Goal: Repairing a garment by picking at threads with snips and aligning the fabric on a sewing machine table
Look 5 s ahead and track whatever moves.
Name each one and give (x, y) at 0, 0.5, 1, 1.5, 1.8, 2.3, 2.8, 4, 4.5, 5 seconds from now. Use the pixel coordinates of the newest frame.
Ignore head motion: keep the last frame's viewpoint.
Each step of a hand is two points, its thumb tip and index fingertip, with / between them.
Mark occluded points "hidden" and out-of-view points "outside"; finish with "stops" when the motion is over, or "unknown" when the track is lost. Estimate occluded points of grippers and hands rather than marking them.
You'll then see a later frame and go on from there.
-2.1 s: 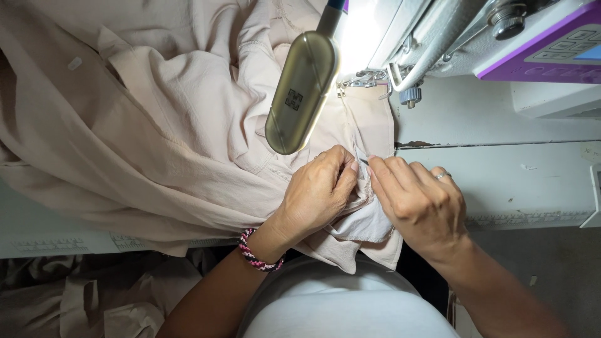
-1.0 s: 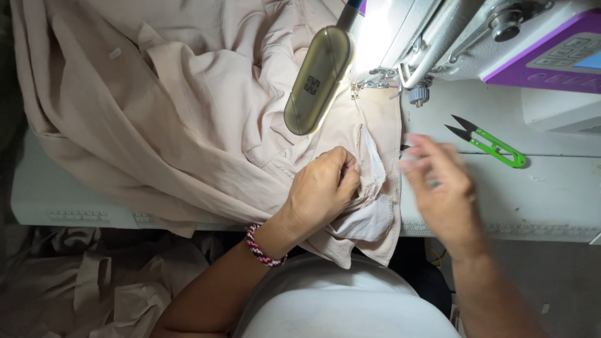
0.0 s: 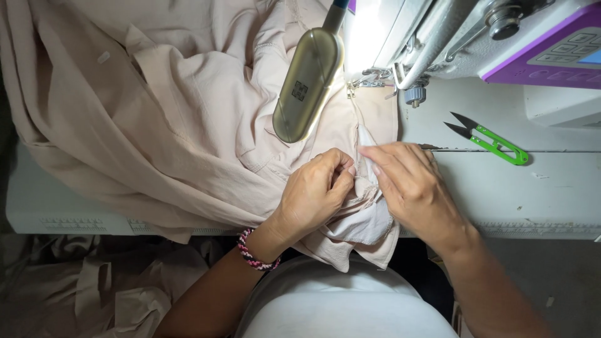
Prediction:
pale pink garment: (202, 122) (203, 118) (207, 117) (202, 120) (167, 122) (129, 134) (134, 144) (85, 159) (97, 155) (36, 154)
left hand: (351, 170)/(346, 172) (351, 157)/(350, 142) (349, 160)/(350, 133) (345, 166)/(346, 136) (283, 170)/(285, 138) (212, 209)/(195, 194) (239, 197)/(233, 188) (137, 249)/(148, 236) (172, 248)/(180, 235) outside
right hand: (379, 166)/(361, 154) (361, 154)/(350, 150) (360, 153)/(351, 149) (357, 156)/(348, 149) (297, 161)/(291, 154) (197, 162)/(189, 160) (238, 176)/(242, 167) (213, 202)/(207, 200) (266, 202)/(256, 198) outside

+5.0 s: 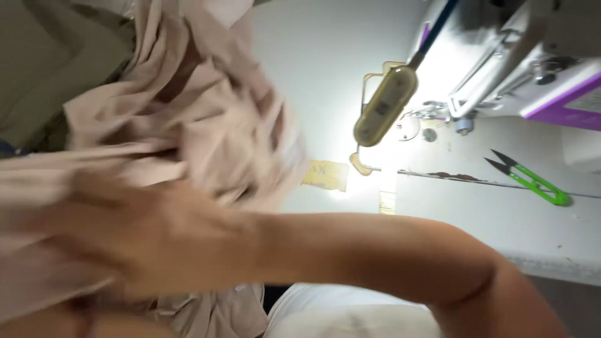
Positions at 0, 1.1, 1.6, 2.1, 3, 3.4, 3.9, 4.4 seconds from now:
pale pink garment: (188, 131) (249, 123) (243, 129) (240, 128) (256, 102) (270, 114) (274, 112) (274, 109)
left hand: (131, 157)/(127, 144) (369, 149)/(370, 138) (365, 131)/(368, 112) (367, 121)/(367, 118) (396, 103)/(392, 99) (370, 135)/(382, 126) (360, 137)/(368, 135) (363, 136)/(370, 126)
right hand: (92, 246)/(37, 228) (387, 175)/(375, 156) (384, 176)/(380, 152) (387, 175)/(385, 147) (396, 160)/(398, 155) (400, 169)/(399, 146) (399, 168)/(394, 146) (399, 169)/(396, 151)

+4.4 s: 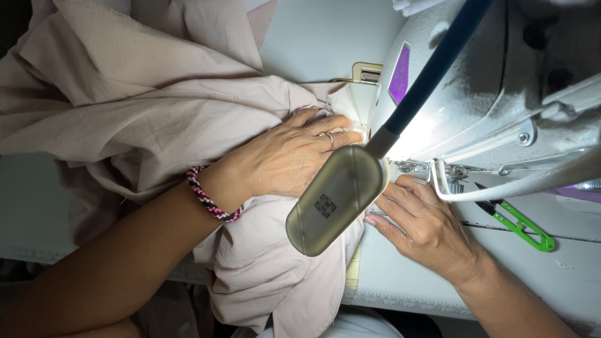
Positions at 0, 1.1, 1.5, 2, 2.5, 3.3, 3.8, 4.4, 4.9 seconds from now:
pale pink garment: (202, 136) (207, 128) (211, 118) (208, 126) (208, 122) (211, 114) (211, 111) (199, 110) (160, 170)
left hand: (325, 172)/(335, 156) (339, 169)/(356, 149) (338, 153)/(355, 137) (325, 176)/(335, 172) (329, 167)/(357, 154) (320, 149)/(350, 142) (324, 146)/(348, 139) (327, 150)/(351, 135) (297, 213)/(313, 202)
right hand: (369, 216)/(366, 193) (369, 209)/(368, 185) (369, 205)/(371, 174) (369, 215)/(366, 189) (368, 207)/(367, 179) (370, 197)/(370, 167) (373, 191)/(372, 160) (380, 193)/(377, 166) (375, 208)/(375, 196)

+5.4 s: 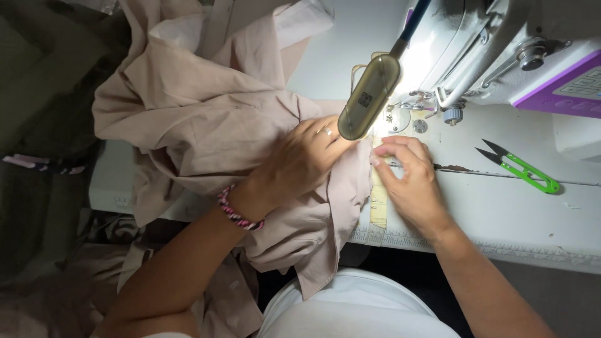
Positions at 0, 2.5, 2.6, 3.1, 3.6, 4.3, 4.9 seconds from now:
pale pink garment: (239, 136) (159, 63) (94, 64) (235, 144) (238, 143) (249, 133) (257, 110)
right hand: (377, 160)/(376, 156) outside outside (379, 170)/(376, 146) (382, 173)/(372, 156) (398, 172)/(377, 158) (412, 142)/(393, 130)

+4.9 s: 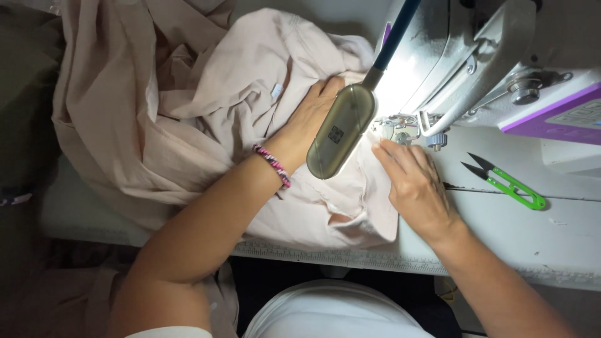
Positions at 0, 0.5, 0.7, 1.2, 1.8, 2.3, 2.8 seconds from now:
pale pink garment: (225, 127) (229, 122) (234, 114) (234, 136) (231, 135) (233, 134) (234, 128)
left hand: (350, 110)/(355, 107) (356, 94)/(356, 85) (361, 103)/(372, 75) (341, 184)/(350, 153) (363, 167)/(358, 133) (364, 190)/(345, 145) (368, 178)/(363, 144)
right hand: (395, 161)/(375, 149) (402, 154)/(382, 135) (416, 154)/(397, 136) (395, 134)/(409, 127) (391, 138)/(384, 131) (390, 146)/(384, 142) (393, 133)/(389, 129)

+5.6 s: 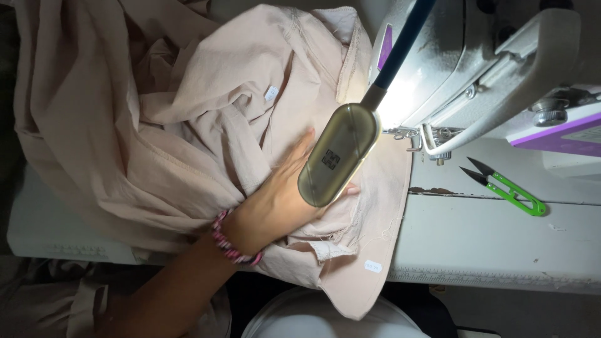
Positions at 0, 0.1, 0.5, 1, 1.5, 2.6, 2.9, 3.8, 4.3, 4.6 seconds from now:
pale pink garment: (216, 141) (218, 145) (232, 177) (235, 178) (235, 181) (234, 188) (228, 176) (226, 171) stops
left hand: (353, 194)/(340, 161) (353, 244)/(333, 212) (351, 319)/(355, 310) (321, 232)/(326, 203) (368, 256)/(370, 227) (350, 252)/(344, 255) (357, 242)/(362, 230) (348, 249)/(369, 225) (361, 254)/(360, 221) (362, 255)/(363, 223)

